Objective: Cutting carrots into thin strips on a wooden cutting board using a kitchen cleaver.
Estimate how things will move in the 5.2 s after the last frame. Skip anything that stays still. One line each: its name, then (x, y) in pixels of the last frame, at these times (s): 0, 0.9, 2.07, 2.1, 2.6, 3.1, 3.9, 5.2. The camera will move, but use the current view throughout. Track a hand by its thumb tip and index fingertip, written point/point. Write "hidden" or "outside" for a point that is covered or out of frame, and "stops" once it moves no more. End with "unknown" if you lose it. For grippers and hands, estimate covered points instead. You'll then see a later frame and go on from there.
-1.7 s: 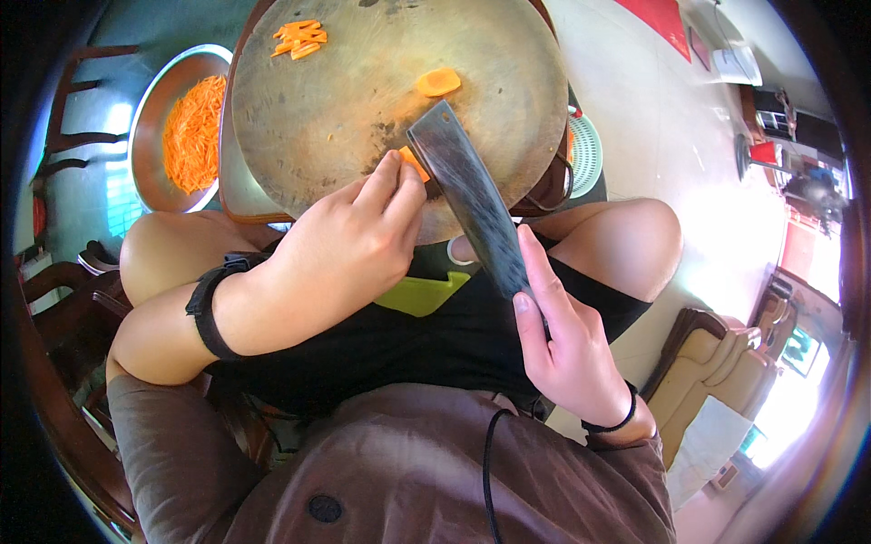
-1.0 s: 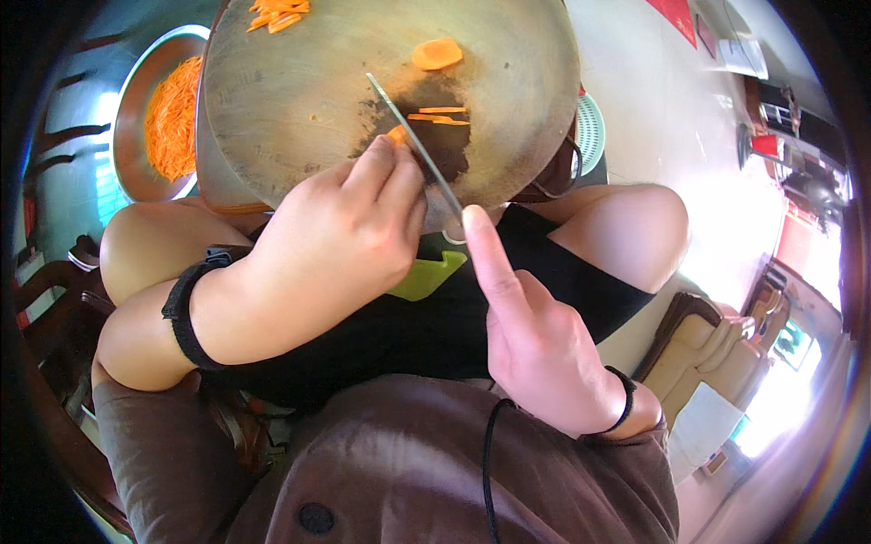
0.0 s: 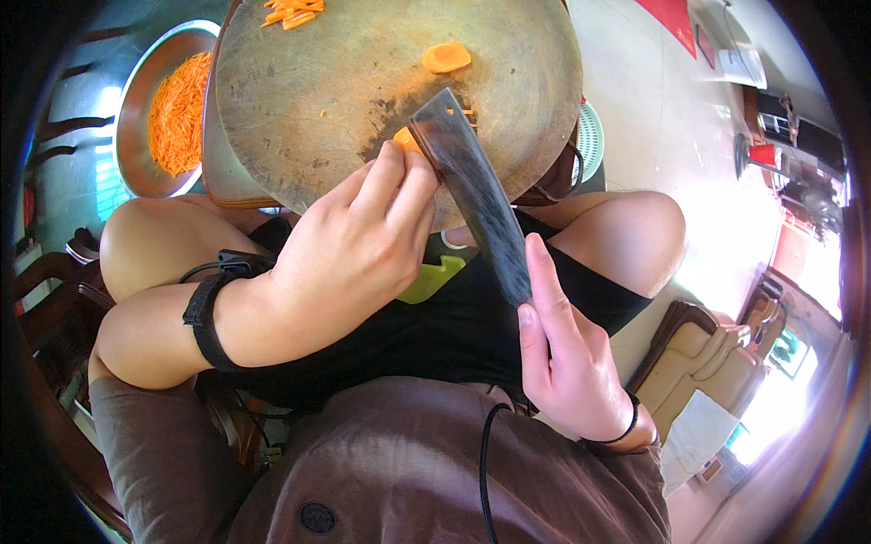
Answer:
steel cleaver with black handle: (475, 197) (553, 195) (475, 193) (474, 194) (463, 194) (451, 201) (465, 205) (477, 201)
left hand: (389, 235)/(412, 168) (399, 112)/(404, 90) (377, 211)/(400, 160) (376, 211)/(401, 160) (367, 193)/(388, 154) (374, 193)/(384, 168) (368, 189)/(396, 148) (358, 228)/(391, 178)
right hand: (532, 325)/(533, 234) (569, 281)/(603, 199) (519, 310)/(532, 221) (518, 311)/(530, 222) (510, 326)/(517, 230) (502, 341)/(490, 254) (512, 335)/(519, 245) (516, 313)/(541, 223)

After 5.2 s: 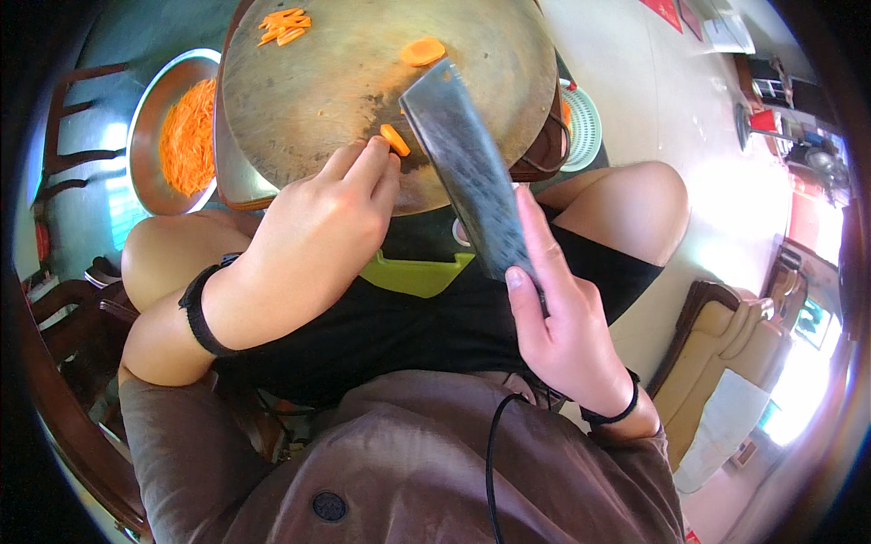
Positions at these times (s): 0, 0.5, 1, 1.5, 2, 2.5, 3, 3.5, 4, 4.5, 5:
steel cleaver with black handle: (467, 174) (519, 174) (503, 175) (455, 180) (451, 177) (443, 180) (493, 214) (516, 200) (507, 195) (511, 189) (537, 183)
flat carrot piece: (393, 139) (395, 139) (397, 139) (395, 141) (396, 143) (395, 140) (400, 121) (406, 98) (426, 77) (280, 22) (285, 21)
left hand: (362, 215)/(388, 165) (371, 175)/(413, 143) (347, 208)/(382, 147) (348, 233)/(372, 170) (342, 234)/(381, 162) (352, 228)/(383, 156) (341, 165)/(370, 137) (390, 113)/(399, 107) (404, 60)/(428, 77) (271, 18)/(282, 5) (271, 26)/(290, 4)
right hand: (519, 280)/(528, 185) (544, 259)/(565, 178) (537, 273)/(552, 189) (515, 283)/(511, 191) (521, 290)/(500, 196) (511, 303)/(486, 204) (539, 316)/(546, 229) (545, 280)/(559, 194) (535, 279)/(548, 186) (540, 269)/(554, 184) (555, 260)/(578, 183)

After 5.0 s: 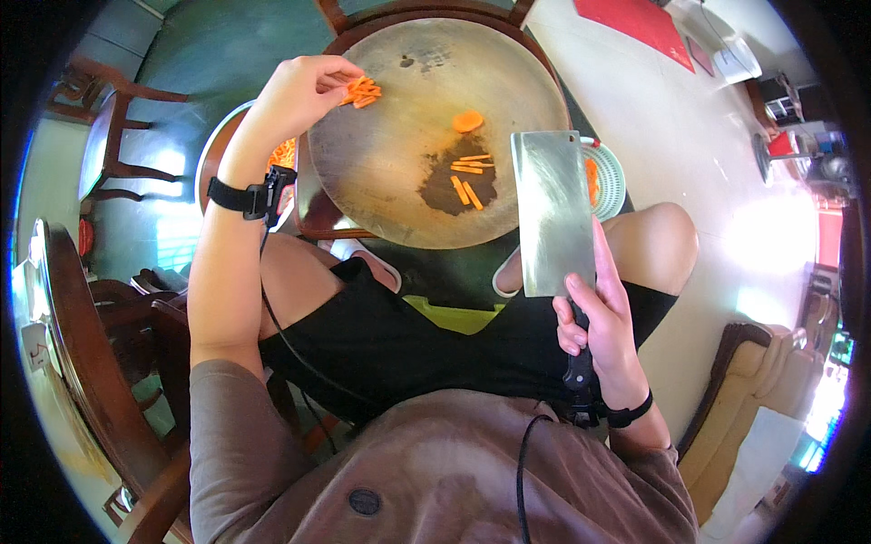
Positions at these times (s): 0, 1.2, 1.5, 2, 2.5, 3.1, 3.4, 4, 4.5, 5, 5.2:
steel cleaver with black handle: (555, 223) (507, 237) (501, 241) (495, 243) (488, 244) (493, 244) (499, 241) (491, 238) (488, 238) (479, 232) (469, 220)
carrot stick: (460, 190) (451, 202) (442, 201) (439, 202) (436, 200) (437, 202) (438, 202) (436, 204) (436, 205) stops
left hand: (347, 91)/(360, 74) (402, 218)/(431, 202) (389, 222)/(418, 209) (395, 225)/(401, 216) (393, 225)/(407, 207) (396, 222)/(424, 202) (393, 221)/(420, 205) (393, 227)/(412, 208) (392, 224)/(402, 212) (391, 229)/(401, 217) (390, 229)/(406, 212)
right hand: (572, 283)/(590, 222) (542, 310)/(545, 244) (538, 317)/(537, 251) (539, 324)/(530, 254) (539, 333)/(522, 261) (542, 333)/(525, 263) (546, 328)/(530, 259) (538, 329)/(527, 257) (535, 330)/(524, 257) (529, 328)/(513, 246) (521, 317)/(503, 239)

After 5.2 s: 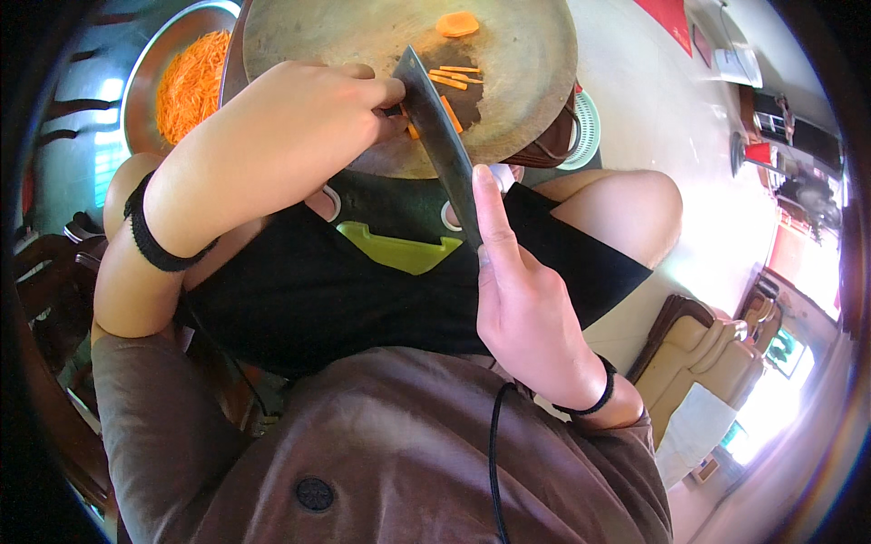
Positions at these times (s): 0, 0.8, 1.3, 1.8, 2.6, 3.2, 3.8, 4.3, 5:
steel cleaver with black handle: (444, 144) (529, 188) (565, 168) (572, 173) (644, 152) (622, 145) (622, 144) (628, 143) (596, 185)
carrot stick: (411, 126) (412, 128) (376, 2) outside hidden hidden hidden hidden hidden
left hand: (336, 146)/(360, 125) (392, 121)/(405, 110) (366, 9)/outside outside (392, 181)/(388, 180) (404, 193)/(402, 193) (417, 218)/(416, 218) (441, 283)/(435, 278) (375, 5)/outside
right hand: (492, 273)/(488, 175) (544, 275)/(571, 197) (575, 241)/(604, 172) (583, 244)/(610, 180) (662, 197)/(655, 154) (656, 190)/(637, 164) (659, 192)/(640, 164) (647, 208)/(647, 156) (608, 257)/(628, 188)

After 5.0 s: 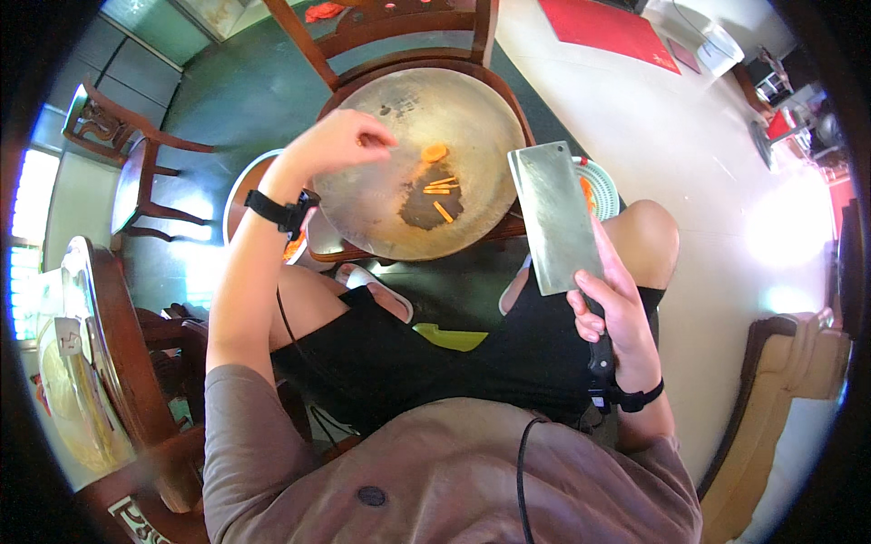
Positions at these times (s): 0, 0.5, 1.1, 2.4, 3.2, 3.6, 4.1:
steel cleaver with black handle: (557, 226) (539, 223) (519, 222) (475, 229) (491, 252) (513, 220) (493, 209)
bunch of thin carrot strips: (440, 186) (452, 181) (354, 142) hidden hidden hidden hidden
left hand: (385, 154)/(389, 142) (440, 188)/(442, 179) (349, 132)/(350, 126) (417, 268)/(434, 231) (416, 259)/(432, 228) (438, 221)/(443, 213) (432, 199)/(430, 190)
right hand: (581, 276)/(592, 218) (563, 272)/(572, 218) (545, 271)/(551, 216) (525, 297)/(503, 229) (547, 331)/(517, 260) (542, 273)/(551, 212) (519, 256)/(526, 198)

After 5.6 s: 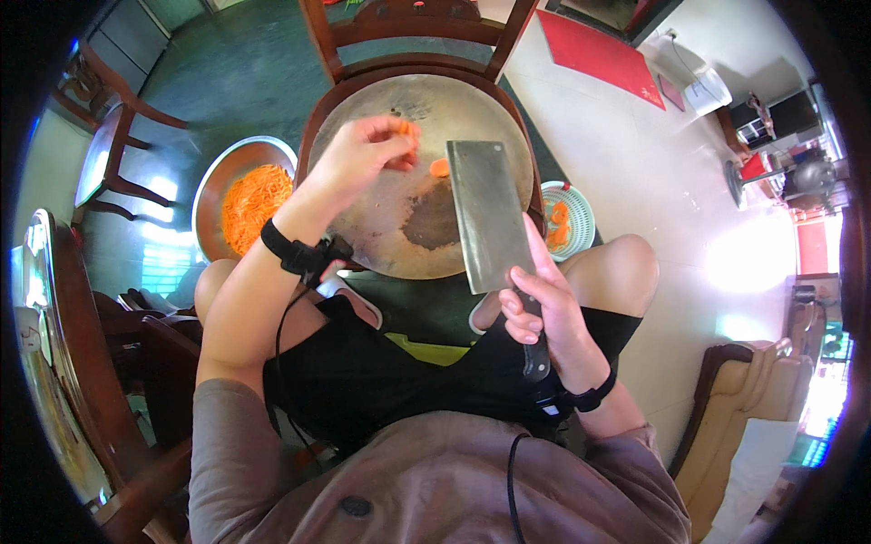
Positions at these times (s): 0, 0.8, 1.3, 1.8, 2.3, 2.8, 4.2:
steel cleaver with black handle: (491, 224) (513, 230) (509, 236) (487, 237) (490, 238) (472, 254) (446, 277)
oval carrot slice: (440, 169) (449, 166) (427, 209) (440, 220) (439, 229) stops
left hand: (406, 142)/(419, 139) (436, 179)/(449, 159) (407, 220)/(419, 204) (421, 236)/(427, 219) (403, 284)/(429, 246) (417, 276)/(428, 248) (406, 279)/(424, 253)
right hand: (517, 273)/(519, 220) (528, 287)/(544, 232) (528, 296)/(537, 242) (520, 302)/(520, 242) (529, 310)/(525, 247) (518, 341)/(503, 271) (493, 358)/(460, 301)

